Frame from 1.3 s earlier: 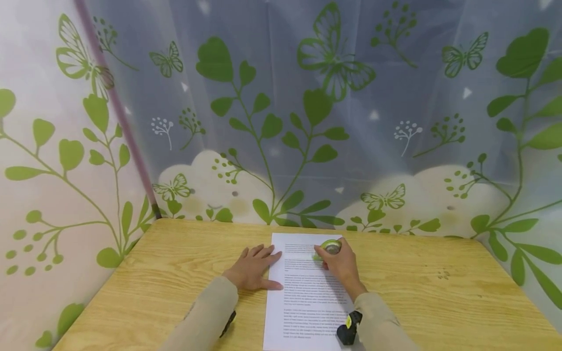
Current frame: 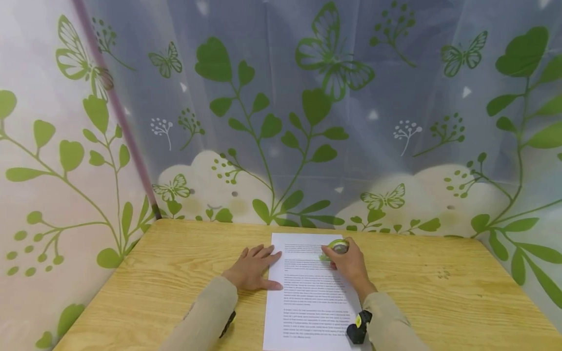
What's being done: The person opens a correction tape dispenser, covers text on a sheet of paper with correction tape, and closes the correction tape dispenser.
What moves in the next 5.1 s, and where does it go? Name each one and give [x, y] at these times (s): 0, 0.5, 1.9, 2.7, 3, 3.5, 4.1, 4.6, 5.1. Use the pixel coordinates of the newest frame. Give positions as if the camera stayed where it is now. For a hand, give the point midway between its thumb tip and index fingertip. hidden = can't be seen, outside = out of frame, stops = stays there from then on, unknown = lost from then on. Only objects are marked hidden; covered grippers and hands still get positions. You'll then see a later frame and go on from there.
green correction tape dispenser: [338, 247] [341, 247] [351, 247] [356, 248] [365, 247] [365, 247] [312, 246] [304, 249] [302, 249]
right hand: [328, 243] [330, 243] [340, 243] [344, 244] [354, 237] [357, 236] [305, 238] [296, 242] [295, 242]

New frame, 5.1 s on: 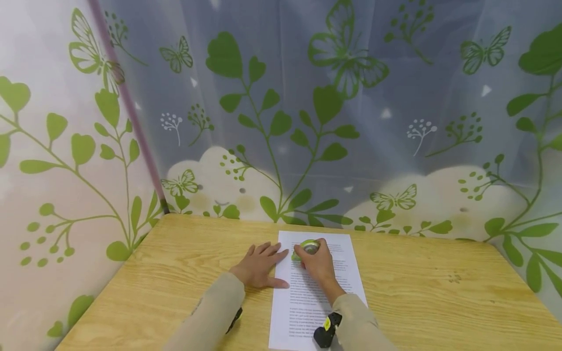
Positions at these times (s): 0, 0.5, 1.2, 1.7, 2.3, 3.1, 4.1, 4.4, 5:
green correction tape dispenser: [309, 248] [308, 247] [310, 247] [313, 247] [315, 247] [323, 249] [330, 249] stops
right hand: [302, 241] [301, 241] [303, 242] [306, 242] [309, 242] [316, 243] [321, 245] stops

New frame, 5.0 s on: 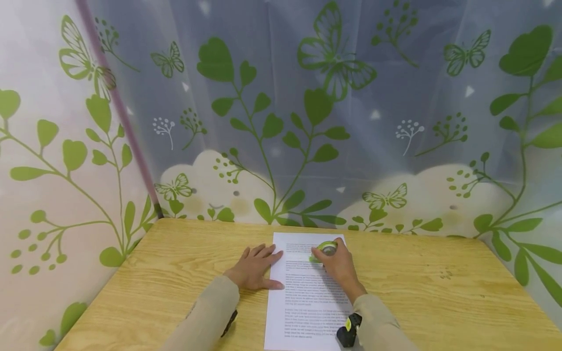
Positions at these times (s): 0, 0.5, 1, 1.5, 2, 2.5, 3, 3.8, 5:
green correction tape dispenser: [327, 250] [329, 250] [331, 250] [333, 250] [336, 250] [339, 250] [342, 250] [347, 250] [353, 250]
right hand: [318, 245] [320, 246] [322, 246] [324, 245] [327, 245] [329, 245] [331, 245] [336, 245] [342, 243]

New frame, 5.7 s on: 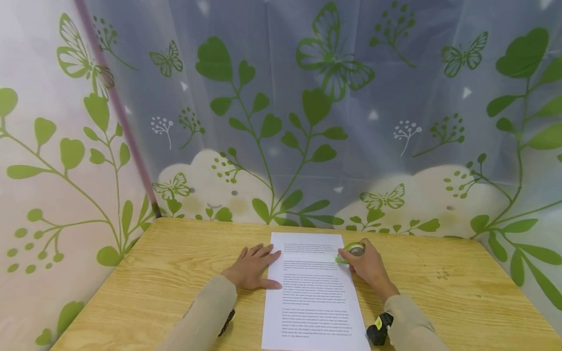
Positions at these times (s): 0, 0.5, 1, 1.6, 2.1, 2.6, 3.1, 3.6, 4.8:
green correction tape dispenser: [355, 251] [355, 250] [357, 251] [363, 249] [336, 248] [305, 249] stops
right hand: [343, 245] [344, 245] [345, 246] [355, 239] [328, 237] [298, 240] stops

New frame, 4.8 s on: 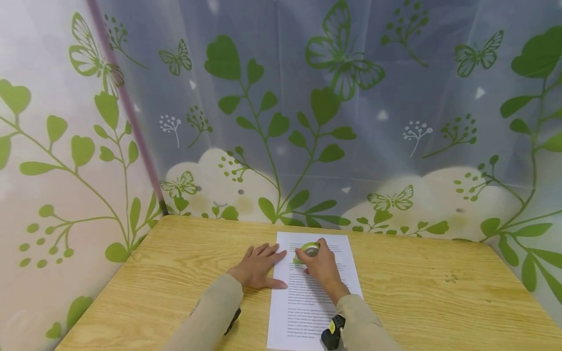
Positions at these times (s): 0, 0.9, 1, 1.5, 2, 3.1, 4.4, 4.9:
green correction tape dispenser: [310, 251] [318, 251] [319, 251] [323, 251] [327, 251] [336, 252] [344, 252] [347, 252]
right hand: [303, 245] [311, 246] [312, 246] [314, 246] [319, 246] [326, 248] [335, 243] [337, 248]

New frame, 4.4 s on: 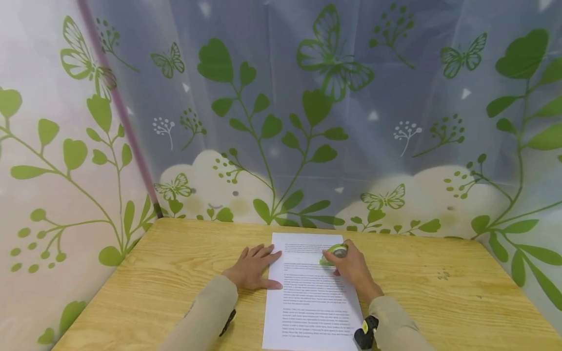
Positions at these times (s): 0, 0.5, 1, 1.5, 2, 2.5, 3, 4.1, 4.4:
green correction tape dispenser: [338, 252] [341, 251] [345, 252] [347, 252] [350, 253] [354, 253] [356, 253] [363, 250] [346, 248]
right hand: [330, 243] [331, 248] [334, 246] [337, 246] [340, 247] [343, 245] [344, 248] [354, 240] [338, 238]

